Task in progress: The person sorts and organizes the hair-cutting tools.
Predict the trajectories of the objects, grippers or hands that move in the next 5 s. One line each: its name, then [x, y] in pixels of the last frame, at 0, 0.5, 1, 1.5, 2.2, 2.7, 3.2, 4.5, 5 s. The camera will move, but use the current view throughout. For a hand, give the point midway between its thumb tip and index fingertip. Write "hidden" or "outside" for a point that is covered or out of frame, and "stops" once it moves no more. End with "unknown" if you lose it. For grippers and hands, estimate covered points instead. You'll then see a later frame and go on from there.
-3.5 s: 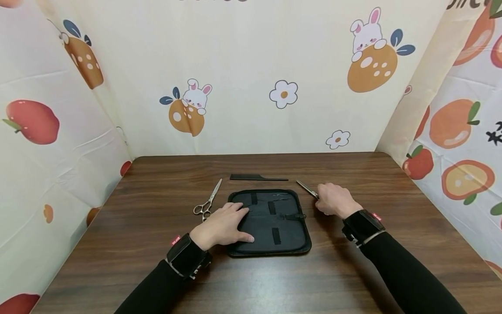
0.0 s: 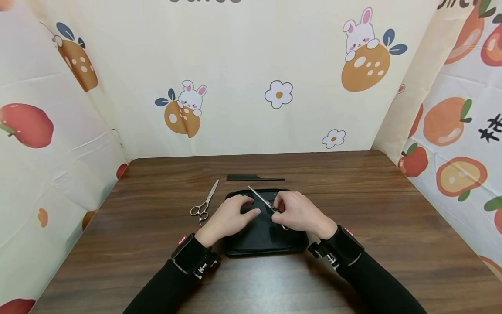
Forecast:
silver thinning shears: [267, 203] [263, 201] [259, 202] [257, 203] [249, 200] [244, 198] [242, 198] [232, 189] [232, 186]
left hand: [256, 206] [259, 202] [255, 196] [253, 194] [247, 189] [243, 187] [242, 186] [236, 182] [238, 182]
right hand: [276, 212] [271, 212] [267, 213] [264, 213] [264, 213] [274, 219] [278, 226] [278, 230] [278, 231]

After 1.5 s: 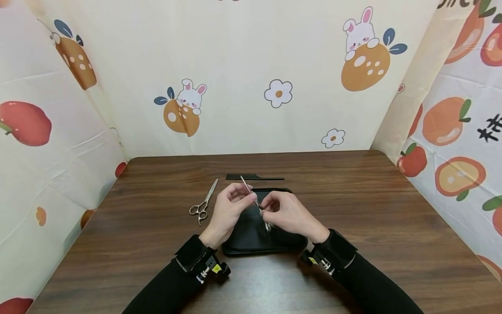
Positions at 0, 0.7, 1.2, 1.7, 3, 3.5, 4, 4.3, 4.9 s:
silver thinning shears: [256, 202] [249, 199] [243, 198] [241, 197] [231, 189] [231, 185] stops
left hand: [252, 193] [246, 188] [243, 186] [241, 186] [236, 181] [237, 181] [237, 181] [238, 184] [234, 188]
right hand: [263, 212] [264, 212] [274, 219] [277, 225] [277, 229] stops

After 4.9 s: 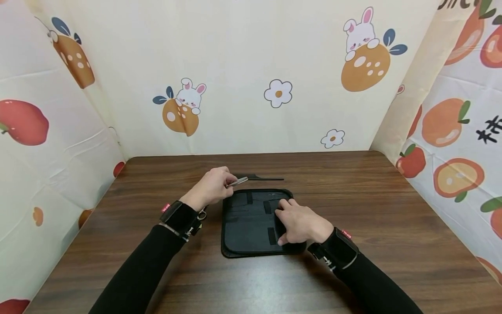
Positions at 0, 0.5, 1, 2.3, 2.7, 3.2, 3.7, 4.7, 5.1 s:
silver thinning shears: [230, 185] [232, 189] [231, 194] [234, 199] [236, 198] [237, 198] [238, 198] [240, 199] [242, 198]
left hand: [233, 189] [232, 193] [231, 197] [234, 200] [236, 200] [236, 200] [238, 200] [242, 200] [243, 200]

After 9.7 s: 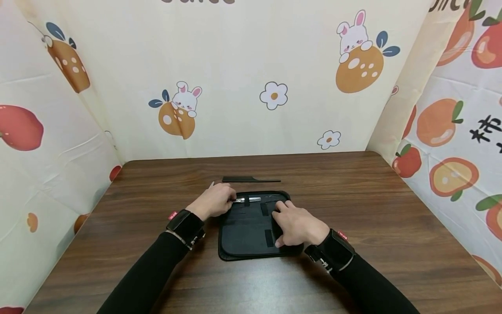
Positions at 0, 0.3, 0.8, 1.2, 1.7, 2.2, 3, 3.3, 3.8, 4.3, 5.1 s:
silver thinning shears: [237, 200] [237, 200] [239, 200] [236, 200] [237, 200] [238, 200] [239, 200] [239, 200] [241, 200] [241, 200] [247, 199]

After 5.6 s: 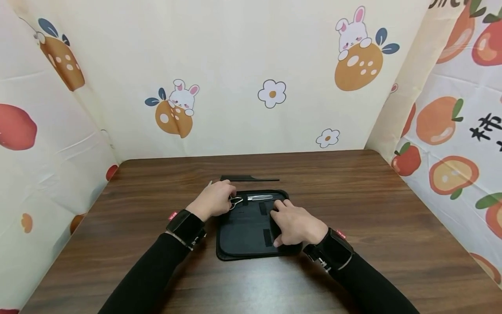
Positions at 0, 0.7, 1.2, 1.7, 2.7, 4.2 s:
silver pointed hair scissors: [210, 183] [210, 183] [210, 183] [210, 183] [210, 183] [202, 200]

